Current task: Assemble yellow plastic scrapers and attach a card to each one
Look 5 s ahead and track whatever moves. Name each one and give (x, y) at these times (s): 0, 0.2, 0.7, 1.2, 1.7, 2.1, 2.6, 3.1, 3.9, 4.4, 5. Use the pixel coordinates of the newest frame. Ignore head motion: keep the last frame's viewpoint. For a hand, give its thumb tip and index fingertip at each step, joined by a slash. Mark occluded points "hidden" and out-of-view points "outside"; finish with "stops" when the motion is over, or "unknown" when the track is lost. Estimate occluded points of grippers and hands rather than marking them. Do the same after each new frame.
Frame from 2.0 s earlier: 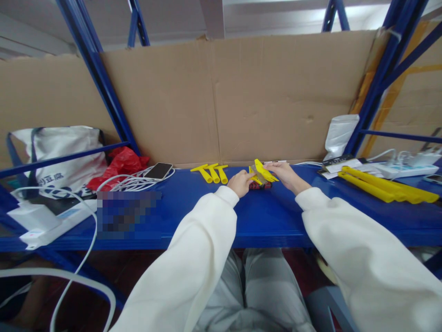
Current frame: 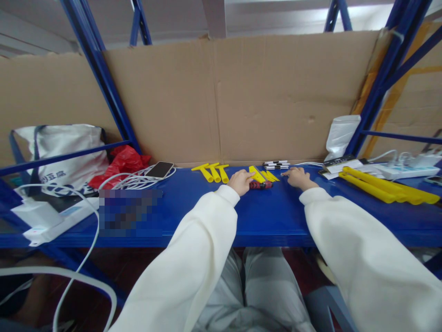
yellow plastic clamp plate: (257, 174) (257, 174) (258, 175) (259, 176) (262, 183) (263, 182) (262, 182) (261, 179) (258, 172) (257, 176) (257, 177)
left hand: (250, 179)/(255, 174) (250, 179)/(255, 175) (251, 180)/(256, 174) (251, 181)/(257, 176) (256, 183)/(260, 184) (256, 183)/(259, 184) (255, 183)/(259, 184) (254, 180)/(259, 179) (251, 176)/(254, 168) (247, 183)/(254, 169) (248, 183)/(255, 172)
right hand: (288, 178)/(280, 174) (288, 177)/(280, 173) (290, 176)/(285, 177) (289, 175)/(286, 176) (261, 172)/(261, 174) (258, 173)/(258, 175) (261, 175)/(256, 177) (263, 171)/(258, 173) (259, 172)/(261, 175) (256, 174)/(258, 177) (261, 170)/(262, 175)

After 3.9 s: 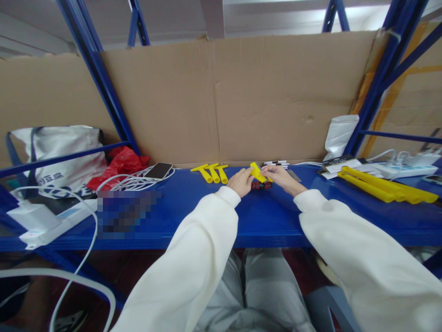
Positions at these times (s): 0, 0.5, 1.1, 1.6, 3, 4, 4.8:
yellow plastic scraper handle: (253, 176) (251, 179) (250, 180) (249, 183) (236, 174) (242, 186) (235, 186)
yellow plastic clamp plate: (258, 172) (256, 176) (256, 177) (255, 181) (238, 156) (247, 166) (239, 167)
metal scraper blade: hidden hidden hidden hidden (238, 150) (247, 162) (238, 162)
left hand: (251, 177)/(253, 168) (246, 183)/(253, 169) (247, 184)/(254, 172) (247, 186)/(254, 178) (245, 166)/(240, 166) (256, 177)/(251, 176) (245, 174)/(241, 172)

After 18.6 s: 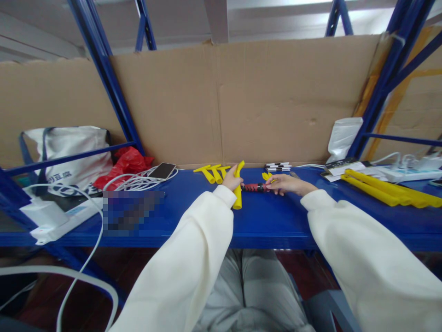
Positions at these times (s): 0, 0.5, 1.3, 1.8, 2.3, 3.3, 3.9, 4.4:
yellow plastic scraper handle: (238, 187) (237, 186) (241, 182) (251, 180) (252, 180) (251, 175) (243, 177) (241, 182)
yellow plastic clamp plate: (240, 168) (243, 171) (248, 169) (257, 170) (257, 170) (255, 169) (247, 161) (247, 167)
left hand: (242, 180)/(238, 165) (241, 184)/(245, 170) (244, 183)/(252, 172) (252, 186)/(261, 175) (252, 185)/(261, 175) (248, 184)/(259, 173) (245, 177)/(252, 159) (244, 181)/(246, 165)
right hand: (262, 188)/(265, 186) (289, 184)/(281, 179) (277, 180)/(279, 180) (261, 174)/(266, 175) (262, 175)/(266, 176) (263, 174)/(266, 176) (271, 166)/(270, 168) (296, 179)/(289, 176)

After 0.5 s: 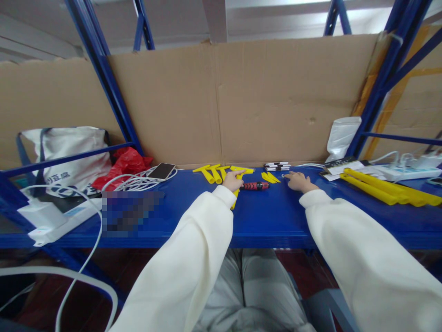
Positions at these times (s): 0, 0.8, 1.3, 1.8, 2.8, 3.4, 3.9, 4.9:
yellow plastic scraper handle: (237, 185) (241, 182) (251, 180) (251, 179) (250, 175) (242, 176) (241, 182) (238, 183)
yellow plastic clamp plate: (242, 171) (247, 169) (256, 170) (256, 169) (254, 168) (246, 161) (246, 167) (242, 166)
left hand: (241, 184)/(244, 169) (244, 183)/(251, 172) (251, 185)/(261, 175) (251, 185)/(260, 175) (247, 184)/(259, 173) (244, 177)/(251, 159) (243, 181)/(246, 164) (241, 178)/(241, 163)
right hand: (288, 183)/(280, 178) (276, 180)/(278, 179) (261, 173)/(266, 175) (261, 174)/(265, 175) (262, 173)/(265, 176) (271, 166)/(270, 168) (295, 179)/(288, 175) (287, 178)/(287, 179)

